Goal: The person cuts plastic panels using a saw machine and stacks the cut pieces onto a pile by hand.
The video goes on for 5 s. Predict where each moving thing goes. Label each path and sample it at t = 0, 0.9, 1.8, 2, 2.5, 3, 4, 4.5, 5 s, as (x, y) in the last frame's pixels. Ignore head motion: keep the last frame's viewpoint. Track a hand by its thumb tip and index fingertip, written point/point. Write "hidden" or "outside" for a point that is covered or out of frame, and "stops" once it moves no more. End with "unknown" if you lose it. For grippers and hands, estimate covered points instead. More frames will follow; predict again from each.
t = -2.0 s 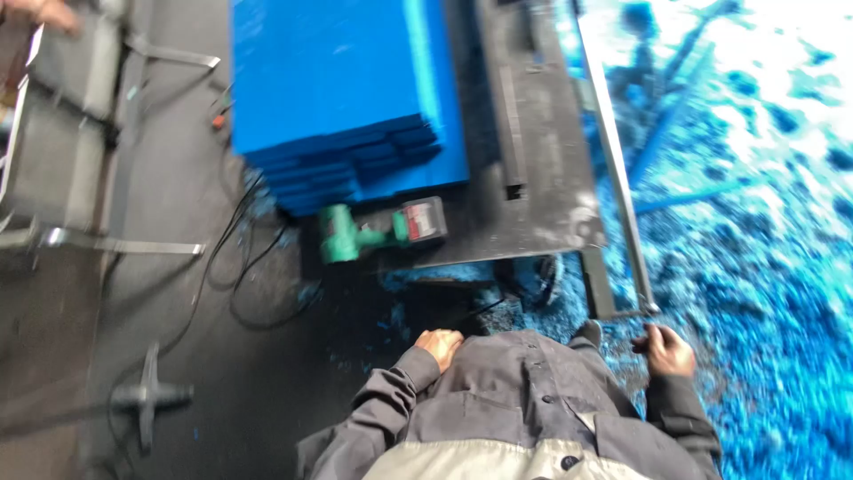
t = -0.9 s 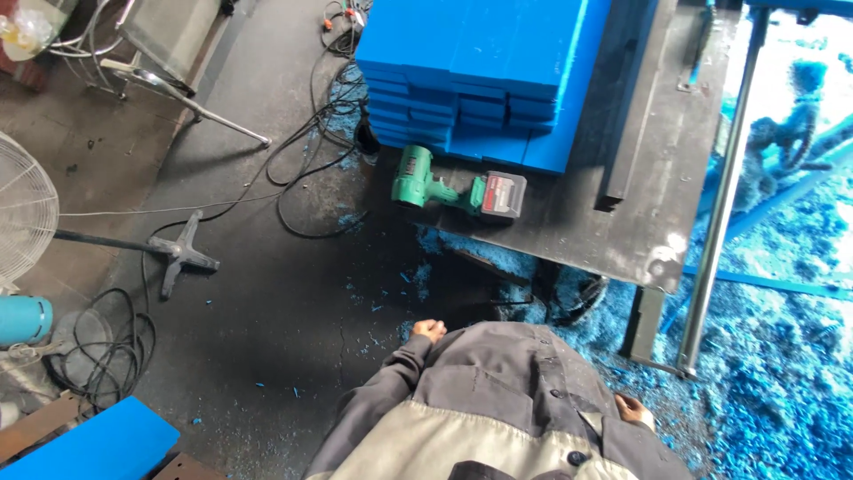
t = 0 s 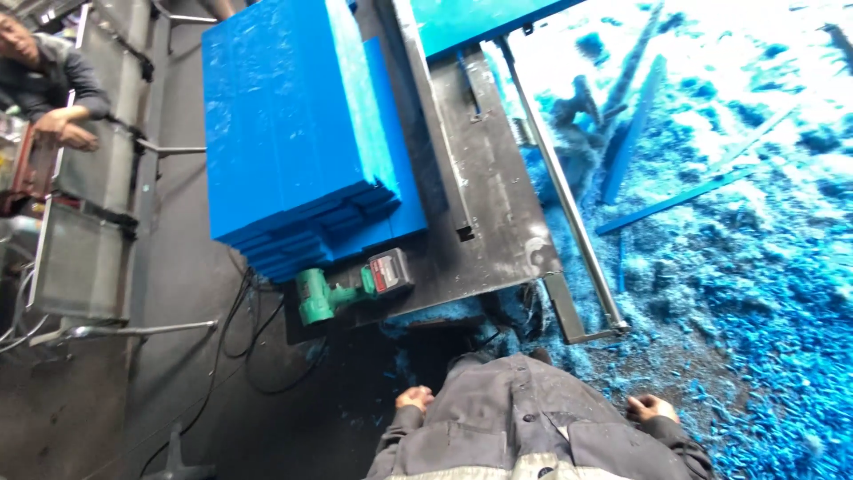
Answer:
left hand: (429, 379)/(433, 382) (415, 383)/(420, 379) (414, 321)/(419, 320) (391, 249)/(395, 245) (387, 152)/(376, 131) (379, 140)/(364, 125) (375, 141)/(362, 127) (374, 149)/(361, 138) (382, 146)/(368, 133)
right hand: (627, 393)/(629, 399) (620, 380)/(627, 382) (613, 376)/(613, 378) (608, 381)/(608, 384) (598, 390)/(597, 393) (492, 197)/(509, 183) (476, 205)/(490, 166) (472, 211)/(486, 176) (478, 211)/(491, 176)

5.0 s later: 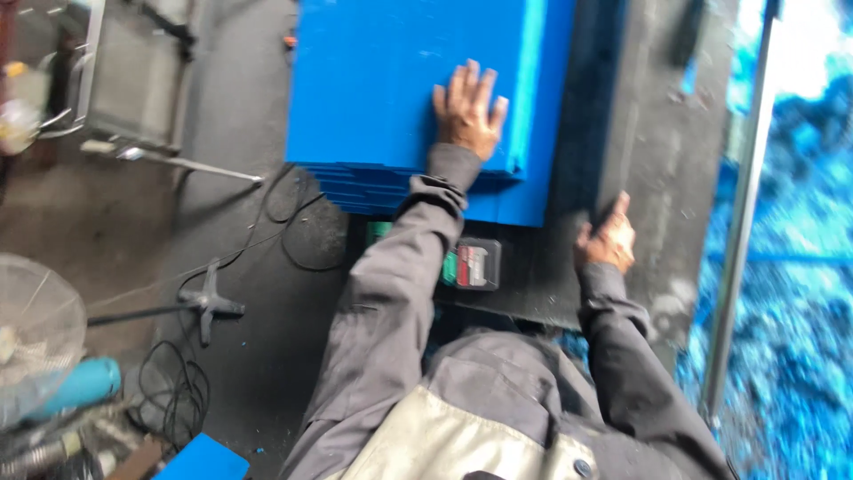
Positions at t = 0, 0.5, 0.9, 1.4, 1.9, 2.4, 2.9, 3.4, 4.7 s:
right hand: (585, 226)/(628, 193) (582, 226)/(632, 193) (583, 223)/(630, 190) (583, 224)/(631, 192) (587, 226)/(637, 194) (588, 229)/(636, 197) (588, 229)/(634, 198) (591, 230)/(640, 199) (597, 233)/(645, 201)

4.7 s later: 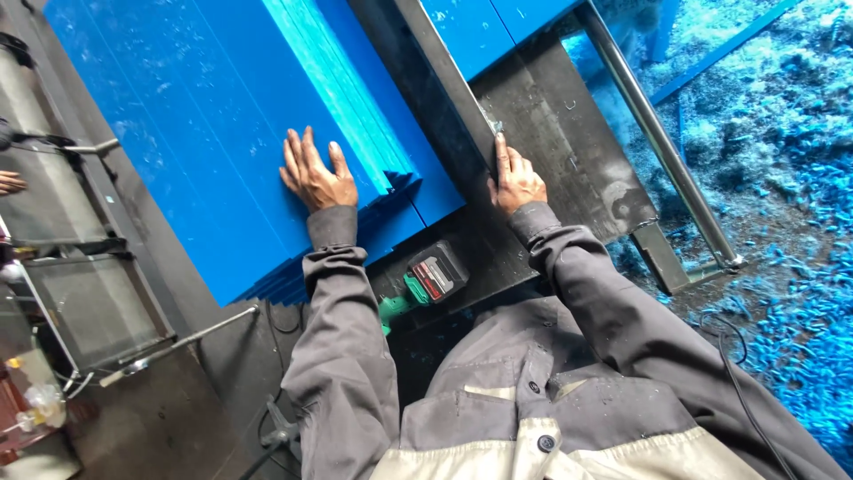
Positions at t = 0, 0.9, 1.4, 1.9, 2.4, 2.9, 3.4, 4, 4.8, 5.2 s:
long blue plastic strip: (467, 29) (467, 29) (467, 29) (467, 29) (463, 65) (472, 24) (488, 14) (522, 52) (566, 222) (562, 244)
left hand: (335, 145)/(310, 128) (334, 143)/(309, 127) (333, 143)/(307, 126) (337, 148)/(310, 126) (332, 151)/(304, 126) (515, 90)/(498, 60) (526, 89)/(522, 88) (564, 167)/(561, 163) (573, 241)/(568, 235) (577, 314)/(581, 282)
right hand: (491, 182)/(503, 133) (491, 184)/(504, 135) (484, 177)/(500, 134) (514, 140)/(505, 126) (516, 129)/(505, 102) (534, 138)/(529, 110) (548, 152)/(536, 125) (588, 222)/(579, 196) (652, 340)/(671, 338) (708, 384)/(728, 374)

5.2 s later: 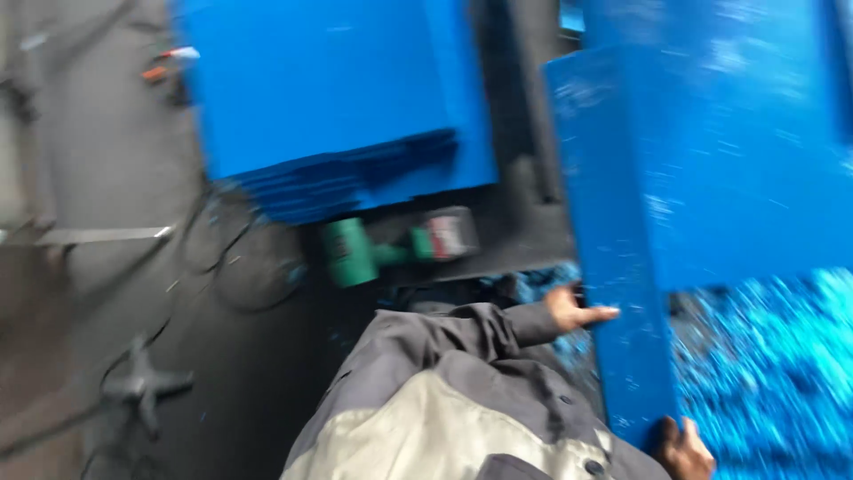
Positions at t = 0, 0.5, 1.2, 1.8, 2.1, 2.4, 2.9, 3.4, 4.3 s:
long blue plastic strip: (613, 247) (395, 122) (315, 98) (278, 103) (266, 83) (265, 82) (231, 55) (225, 26) (277, 67)
left hand: (609, 313)/(609, 289) (424, 270)/(405, 289) (334, 234)/(351, 233) (296, 211)/(262, 194) (278, 178)/(257, 166) (292, 185)/(272, 172) (254, 189)/(252, 168) (279, 165)/(266, 152) (293, 129)/(266, 107)
right hand: (662, 415)/(676, 410) (491, 261)/(496, 264) (368, 290)/(376, 205) (359, 251)/(334, 187) (349, 222)/(318, 175) (332, 230)/(321, 147) (337, 215)/(296, 154) (336, 220)/(305, 142) (300, 109)/(319, 58)

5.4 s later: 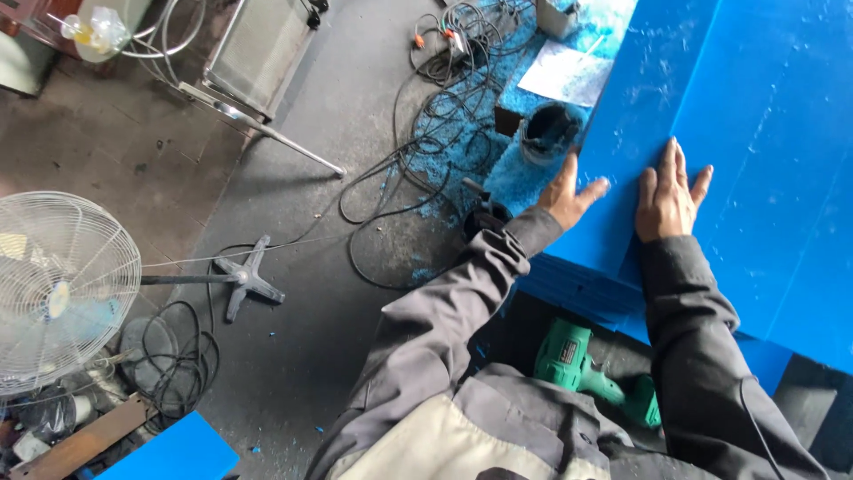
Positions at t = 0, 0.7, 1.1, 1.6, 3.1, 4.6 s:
long blue plastic strip: (645, 100) (654, 83) (641, 94) outside stops
left hand: (605, 182)/(573, 146) (608, 153)/(582, 135) (582, 137)/(557, 120) (698, 158)/(697, 138) (753, 156)/(733, 118) (741, 144)/(723, 107)
right hand: (646, 172)/(676, 141) (634, 214)/(655, 189) (619, 244)/(637, 218) (776, 389)/(788, 380) (796, 391)/(817, 359) (782, 386)/(814, 356)

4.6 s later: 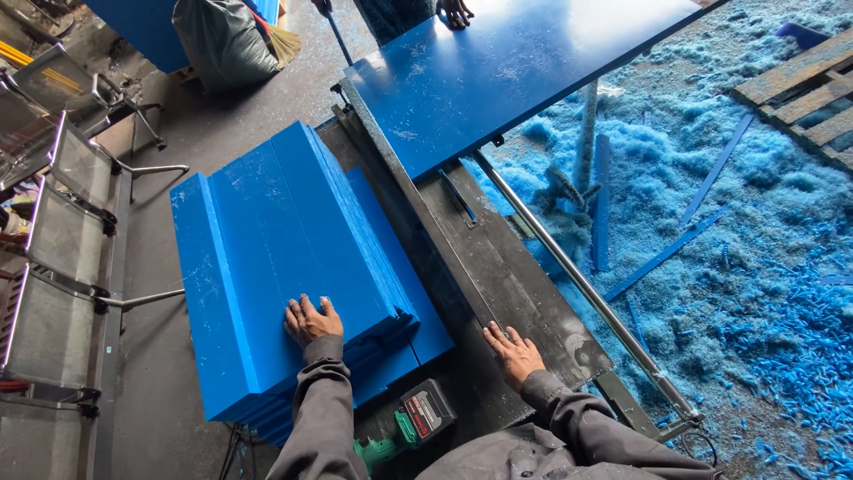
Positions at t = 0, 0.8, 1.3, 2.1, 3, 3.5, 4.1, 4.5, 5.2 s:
left hand: (324, 297)/(301, 293) (335, 304)/(313, 300) (338, 305)/(318, 301) (338, 305)/(318, 301) (339, 306)/(319, 302) (339, 305)/(320, 301) (342, 304)/(322, 300) (337, 304)/(318, 300) (344, 308)/(323, 303)
right hand: (499, 358)/(485, 329) (513, 371)/(496, 338) (513, 373)/(500, 340) (515, 372)/(500, 339) (518, 375)/(501, 341) (519, 377)/(501, 340) (522, 372)/(503, 339) (513, 371)/(500, 338) (507, 373)/(504, 339)

